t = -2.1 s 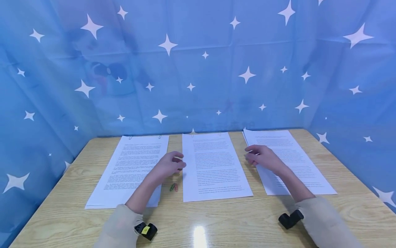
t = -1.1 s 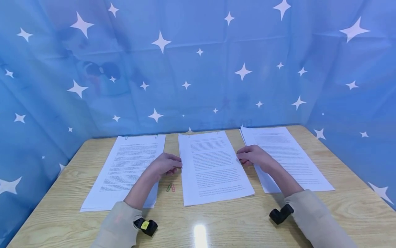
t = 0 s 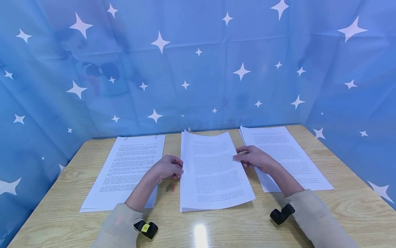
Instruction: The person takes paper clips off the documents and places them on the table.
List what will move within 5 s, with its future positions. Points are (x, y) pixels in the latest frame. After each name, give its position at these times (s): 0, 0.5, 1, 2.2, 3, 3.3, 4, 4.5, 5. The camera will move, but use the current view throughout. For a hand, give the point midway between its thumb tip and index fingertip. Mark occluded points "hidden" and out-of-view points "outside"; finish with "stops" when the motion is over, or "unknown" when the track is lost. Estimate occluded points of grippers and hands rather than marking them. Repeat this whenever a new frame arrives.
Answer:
stack of printed white paper: (212, 170) (217, 168) (218, 165) (212, 160) (211, 167) (212, 168) (213, 168) (213, 169) (214, 173)
yellow paper clip: hidden (193, 134) (191, 129) (187, 117) (185, 118) (187, 119) (190, 117) (189, 120) (187, 126)
yellow paper clip: hidden (223, 132) (222, 122) (222, 113) (226, 115) (229, 116) (233, 116) (232, 118) (231, 119)
left hand: (188, 170) (189, 171) (189, 169) (190, 160) (187, 167) (187, 169) (187, 161) (187, 148) (190, 134)
right hand: (240, 155) (242, 155) (243, 150) (240, 146) (242, 155) (242, 156) (245, 158) stops

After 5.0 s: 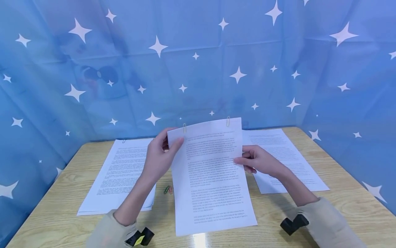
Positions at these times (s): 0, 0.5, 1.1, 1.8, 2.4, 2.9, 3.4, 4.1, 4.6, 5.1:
yellow paper clip: (184, 128) (185, 131) (182, 131) (181, 130) (171, 128) (164, 131) (163, 145) (163, 166) (161, 176) (161, 184)
left hand: (187, 135) (188, 133) (187, 134) (185, 132) (174, 127) (168, 132) (166, 146) (167, 167) (165, 175) (164, 184)

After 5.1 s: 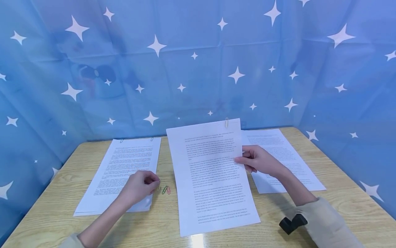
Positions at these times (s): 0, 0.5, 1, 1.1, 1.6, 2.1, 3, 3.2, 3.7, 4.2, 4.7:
left hand: (163, 185) (163, 186) (166, 175) (166, 172) (174, 160) (188, 149) (212, 135) (216, 134) (225, 130) (228, 127) (229, 129)

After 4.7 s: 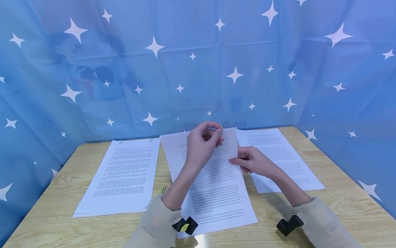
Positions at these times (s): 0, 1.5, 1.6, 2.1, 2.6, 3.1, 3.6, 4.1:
yellow paper clip: (222, 130) (216, 134) (213, 136) (199, 145) (187, 154) (178, 163) (169, 172) (162, 179)
left hand: (227, 129) (220, 132) (217, 134) (205, 143) (192, 153) (182, 162) (173, 169) (166, 177)

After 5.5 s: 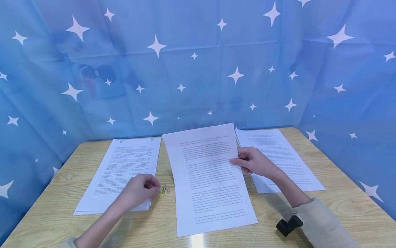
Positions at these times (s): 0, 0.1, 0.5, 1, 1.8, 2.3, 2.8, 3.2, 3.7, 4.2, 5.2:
stack of printed white paper: (208, 178) (208, 178) (208, 177) (209, 174) (210, 164) (209, 159) (211, 156) (210, 157) (208, 160) (208, 164) (209, 164)
left hand: (164, 190) (165, 187) (170, 175) (178, 165) (182, 166) (183, 159) (187, 154) (187, 153) (186, 154) (185, 157) (183, 157)
right hand: (234, 161) (234, 161) (234, 160) (237, 158) (248, 155) (246, 154) (243, 150) (241, 150) (238, 151) stops

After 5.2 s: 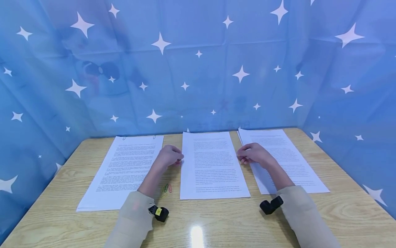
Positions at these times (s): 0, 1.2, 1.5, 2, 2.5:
left hand: (186, 156) (172, 160) (164, 162) (144, 165) (122, 166)
right hand: (242, 153) (224, 152) (214, 155) (197, 160) (185, 165)

